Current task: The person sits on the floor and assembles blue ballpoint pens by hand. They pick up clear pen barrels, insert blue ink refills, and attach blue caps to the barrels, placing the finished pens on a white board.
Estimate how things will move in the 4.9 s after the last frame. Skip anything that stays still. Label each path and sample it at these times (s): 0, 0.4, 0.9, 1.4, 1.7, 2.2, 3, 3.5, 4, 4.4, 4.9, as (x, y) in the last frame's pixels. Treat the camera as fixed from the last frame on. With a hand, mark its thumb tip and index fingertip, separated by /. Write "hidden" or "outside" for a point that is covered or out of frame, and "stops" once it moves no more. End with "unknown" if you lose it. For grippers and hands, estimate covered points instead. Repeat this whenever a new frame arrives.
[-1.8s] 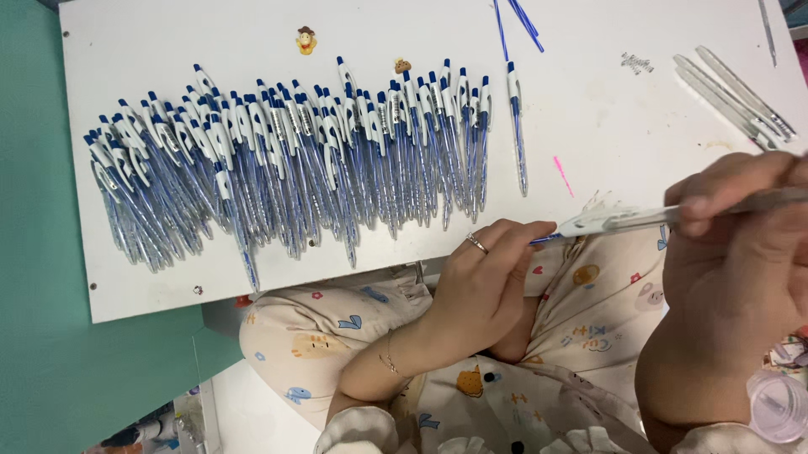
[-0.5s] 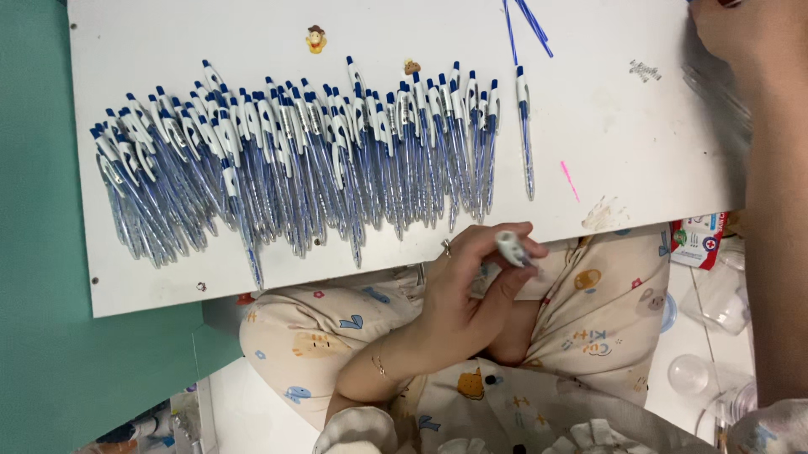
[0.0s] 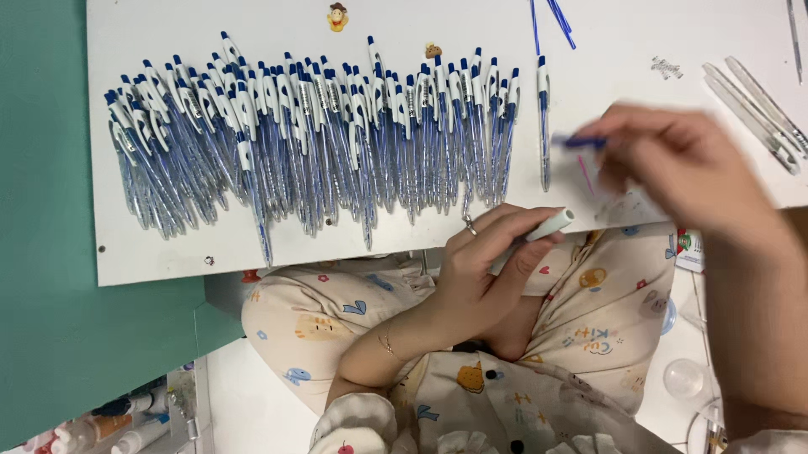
clear pen barrel with white clip: (537, 235) (547, 241) (557, 239) (564, 241) (569, 243) (564, 244) (559, 269) (533, 152) (504, 146) stops
blue ink refill: (562, 15) (562, 15) (562, 15) (562, 15) (562, 15) (562, 15) (562, 15) (562, 15) (562, 15) (560, 3) (592, 30)
blue pen push cap: (583, 141) (543, 211) (620, 217) (597, 199) (576, 195) (574, 201) (548, 123) (535, 82) (453, 108) stops
left hand: (545, 246)/(557, 212) (546, 258)/(565, 232) (563, 253)/(578, 233) (574, 264)/(582, 240) (572, 268)/(569, 258) (568, 261)/(577, 250) (568, 281)/(581, 271) (511, 229)/(464, 186) (481, 221)/(448, 188) (509, 223)/(484, 190) (520, 226)/(496, 195)
right hand: (612, 141)/(577, 142) (570, 243)/(575, 237) (628, 209)/(626, 162) (589, 203)/(611, 152) (566, 218)/(571, 173) (559, 216)/(573, 186) (558, 222)/(551, 212) (526, 108)/(525, 88) (555, 18)/(562, 21) (587, 27)/(583, 35) (615, 67)/(611, 48)

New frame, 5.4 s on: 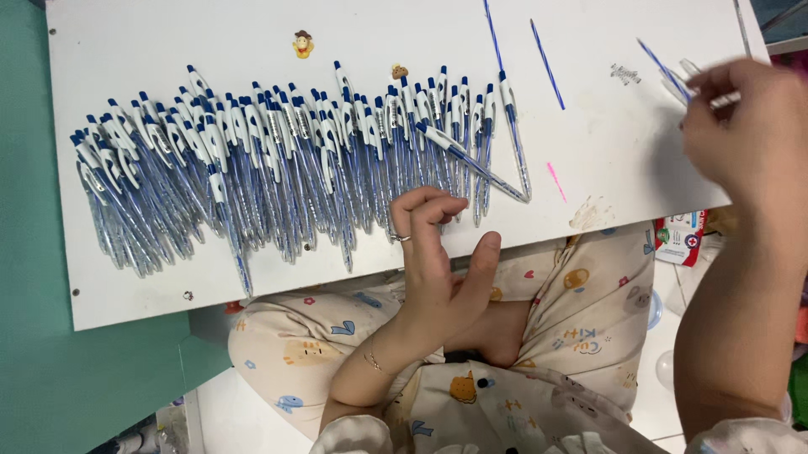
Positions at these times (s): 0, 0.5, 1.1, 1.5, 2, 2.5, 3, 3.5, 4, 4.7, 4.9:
clear pen barrel with white clip: (701, 113) (701, 113) (701, 113) (701, 113) (701, 113) (701, 113) (701, 113) (755, 146) (706, 144) (756, 194) (671, 214)
blue ink refill: (667, 72) (660, 115) (649, 108) (643, 93) (636, 98) (721, 141) outside outside outside outside outside
small metal spring: hidden hidden hidden (621, 62) (611, 56) (595, 104) (675, 107) (798, 189) (756, 202) hidden hidden
left hand: (488, 236)/(465, 206) (494, 236)/(473, 208) (497, 234)/(476, 204) (503, 237)/(483, 207) (514, 231)/(513, 201) (601, 126)/(598, 89) (609, 128)/(621, 112) (697, 141)/(720, 135) (705, 138)/(714, 144) (725, 163)/(729, 182) (617, 221)/(682, 193)
right hand: (704, 100)/(682, 89) (685, 153)/(668, 134) (677, 148)/(661, 130) (668, 130)/(653, 117) (646, 139)/(641, 124) (619, 172)/(618, 164) (652, 174)/(655, 161) (775, 237)/(779, 226) (797, 247)/(790, 233) outside (753, 244)/(769, 214)

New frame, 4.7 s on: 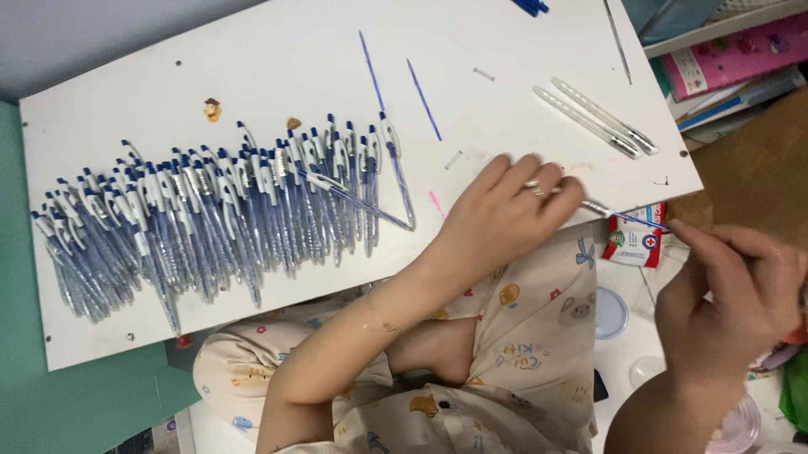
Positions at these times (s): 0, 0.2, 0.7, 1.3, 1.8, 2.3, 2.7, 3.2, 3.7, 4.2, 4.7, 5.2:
clear pen barrel with white clip: (574, 198) (500, 223) (356, 233) (353, 242) (354, 257) (360, 258) (360, 261) (347, 271) (348, 261) (350, 253) hidden hidden
blue ink refill: (639, 221) (550, 225) hidden hidden hidden hidden hidden hidden hidden hidden hidden hidden
blue pen push cap: hidden hidden hidden (506, 2) (392, 234) (372, 240) (357, 246) (355, 235) (353, 224) (352, 215) hidden hidden
left hand: (549, 170)/(557, 188) (467, 234)/(502, 204) (344, 266)/(336, 233) (320, 261)/(328, 231) (314, 272)/(331, 243) (320, 284)/(331, 245) (320, 282)/(334, 248) (328, 283)/(333, 254) (320, 277)/(319, 246) (325, 272)/(318, 243) (247, 219)/(237, 178) (392, 112)/(390, 103)
right hand: (716, 225)/(677, 223) (572, 249)/(571, 219) outside (510, 14)/outside (393, 236)/(400, 198) (372, 232)/(369, 224) (354, 239)/(358, 232) (337, 254)/(325, 239) (348, 230)/(336, 226) (371, 230)/(347, 193) (432, 127)/(438, 110) (448, 166)/(433, 149)

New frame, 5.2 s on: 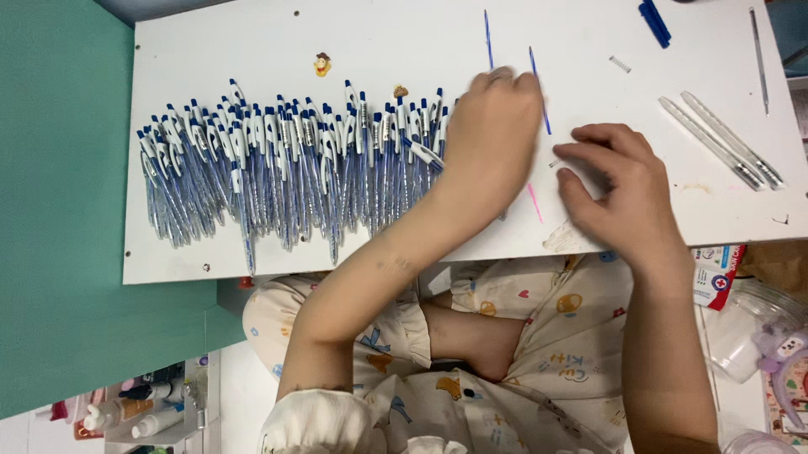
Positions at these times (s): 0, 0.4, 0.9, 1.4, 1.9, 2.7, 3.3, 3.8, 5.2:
clear pen barrel with white clip: (732, 139) (732, 139) (732, 139) (732, 139) (732, 139) (687, 144) (745, 91) (601, 174) (553, 218)
blue ink refill: (540, 91) (553, 73) (592, 169) (592, 167) (589, 175) (589, 179) (592, 183) (565, 275) hidden
blue pen push cap: (658, 23) (658, 23) (658, 23) (658, 23) (658, 23) (658, 23) (658, 23) (658, 23) (566, 96)
small metal spring: (555, 164) (581, 162) (622, 157) (618, 159) (609, 169) (596, 165) (601, 170) hidden hidden
left hand: (521, 105)/(520, 96) (520, 107)/(533, 96) (535, 182)/(570, 157) (536, 188)/(566, 169) (547, 191)/(571, 174) (580, 197)/(591, 192) (580, 198)/(592, 194) (557, 240)/(587, 198) (536, 223)/(533, 205)
right hand: (572, 169)/(559, 150) (594, 154)/(591, 151) (645, 138)/(626, 144) (633, 141)/(612, 149) (597, 166)/(588, 166) (684, 149)/(696, 136) (727, 96)/(716, 79) (605, 174)/(592, 170) (572, 104)/(556, 88)

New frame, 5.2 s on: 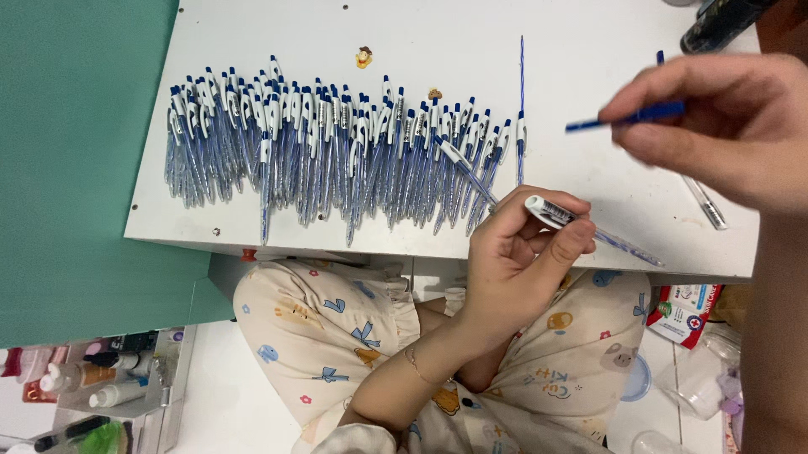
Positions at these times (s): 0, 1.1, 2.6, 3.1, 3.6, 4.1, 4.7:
clear pen barrel with white clip: (591, 230) (587, 241) (585, 268) (487, 207) (395, 99) hidden hidden
blue ink refill: (521, 73) (521, 73) (521, 73) (521, 73) (521, 73) (570, 111) (644, 168)
blue pen push cap: (626, 117) (577, 186) hidden hidden hidden hidden hidden
small metal spring: (638, 107) (638, 107) (638, 107) (633, 117) (626, 128) (619, 141) (708, 132)
left hand: (587, 227)/(583, 211) (604, 250)/(604, 222) (599, 280)/(589, 253) (494, 200)/(493, 183) (403, 145)/(410, 107) (522, 83)/(535, 76) (578, 200)/(623, 162)
right hand: (625, 127)/(611, 111) (564, 202)/(557, 163) (568, 221)/(553, 197) (650, 88)/(638, 70) (638, 111)/(634, 117) (634, 128)/(631, 130) (725, 128)/(714, 132)

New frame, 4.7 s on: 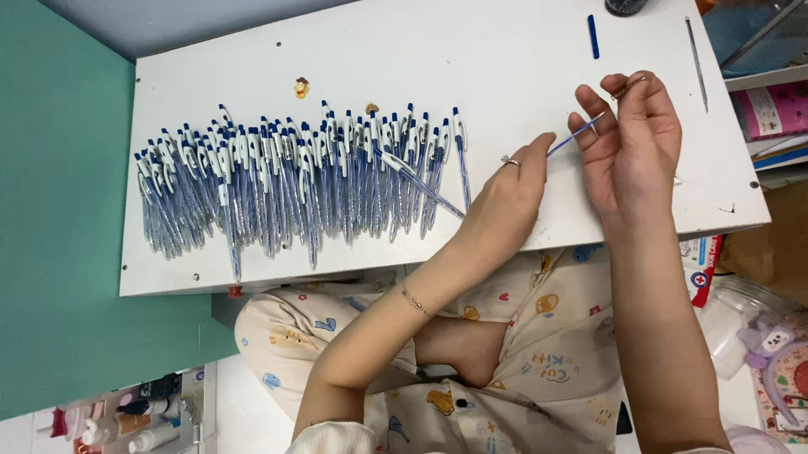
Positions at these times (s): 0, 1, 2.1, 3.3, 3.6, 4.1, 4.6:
clear pen barrel with white clip: (641, 155) (641, 155) (651, 55) (503, 71) outside (527, 77) (526, 66)
blue ink refill: (572, 136) (537, 138) (551, 141) hidden hidden hidden hidden
blue pen push cap: (592, 37) (592, 37) (592, 37) (592, 37) (584, 32) outside outside
small metal spring: (624, 88) (554, 120) (569, 124) hidden hidden hidden hidden
left hand: (520, 180)/(550, 134) (511, 186)/(532, 153) (512, 192)/(540, 156) (515, 85)/(520, 55) outside (547, 62)/(561, 16) (553, 66)/(558, 36)
right hand: (636, 81)/(629, 87) (564, 119)/(560, 107) (663, 46)/(661, 47) (585, 37)/(598, 25) (593, 43)/(612, 45) (579, 5)/outside outside

